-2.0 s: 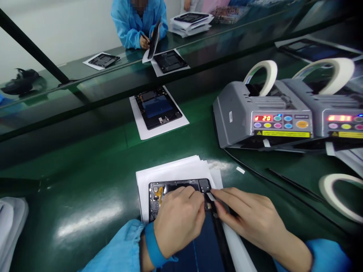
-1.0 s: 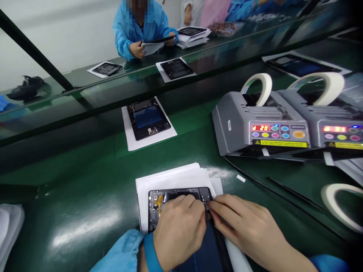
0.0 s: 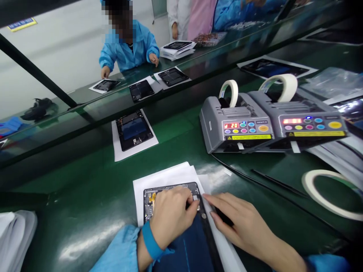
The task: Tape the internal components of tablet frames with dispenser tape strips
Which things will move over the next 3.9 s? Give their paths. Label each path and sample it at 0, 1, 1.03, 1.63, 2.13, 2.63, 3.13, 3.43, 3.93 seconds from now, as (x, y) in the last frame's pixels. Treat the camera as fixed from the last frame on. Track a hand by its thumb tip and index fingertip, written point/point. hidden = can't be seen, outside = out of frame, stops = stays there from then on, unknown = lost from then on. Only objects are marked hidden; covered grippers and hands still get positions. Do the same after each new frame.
open black tablet frame with white sheet: (133, 129) (133, 129) (133, 129) (133, 129) (133, 129) (133, 129) (133, 129) (133, 129) (89, 151)
long white tape strip: (295, 147) (298, 146) (298, 147) (295, 148) (185, 211) (155, 198) (153, 197) hidden hidden
left hand: (193, 201)/(189, 208) (179, 209)/(182, 213) (175, 210)/(178, 214) (149, 210)/(153, 211) (156, 222)/(156, 204) (157, 223)/(158, 205) (155, 220)/(156, 207) (153, 219)/(154, 209) (100, 174)/(98, 167)
right hand: (215, 209)/(202, 196) (303, 154)/(305, 152) (304, 156)/(306, 154) (299, 156)/(297, 149) (194, 210)/(187, 205) (160, 198)/(156, 195) (159, 199)/(156, 197) (159, 203)/(156, 200) (174, 223)/(164, 220)

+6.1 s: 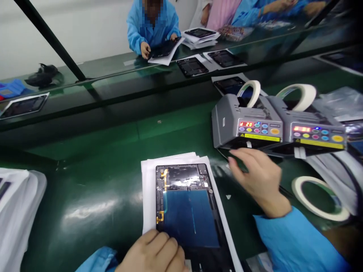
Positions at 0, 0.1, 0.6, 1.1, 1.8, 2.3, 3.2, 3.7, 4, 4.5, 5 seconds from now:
short white tape strip: (249, 145) (249, 145) (249, 145) (217, 173) (219, 179) (218, 180) (212, 186) (210, 192) (210, 195) (205, 199) (207, 178)
left hand: (187, 258)/(181, 251) (184, 247)/(180, 247) (181, 232)/(180, 238) (199, 215)/(192, 218) (212, 180)/(208, 184) (202, 179)/(201, 182) (209, 186)/(208, 188) (204, 183)/(203, 190) (202, 180)/(202, 186) (197, 184)/(197, 188) (198, 182)/(199, 187)
right hand: (230, 159)/(228, 151) (241, 155)/(244, 146) (249, 150)/(252, 145) (223, 175)/(219, 174) (223, 179)/(217, 175) (222, 180)/(216, 177) (218, 183)/(209, 177) (213, 190)/(207, 179) (214, 192)/(207, 182) (211, 196)/(202, 185) (212, 178)/(208, 175)

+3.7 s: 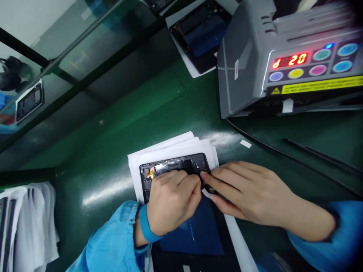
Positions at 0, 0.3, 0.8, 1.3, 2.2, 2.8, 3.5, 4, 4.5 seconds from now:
short white tape strip: (206, 193) (207, 197) (200, 204) (202, 174) (200, 175) (200, 175) (199, 172) stops
left hand: (198, 182)/(198, 189) (195, 179)/(196, 183) (190, 182)/(190, 186) (191, 180)/(193, 184) (193, 181)/(193, 184) (191, 179)/(191, 183) (194, 169)/(187, 177) (199, 181)/(192, 183) (151, 201)/(150, 187)
right hand: (210, 191)/(203, 175) (211, 195)/(203, 179) (207, 201)/(196, 184) (208, 175)/(203, 171) (204, 179)/(203, 175) (211, 193)/(200, 175) outside unknown

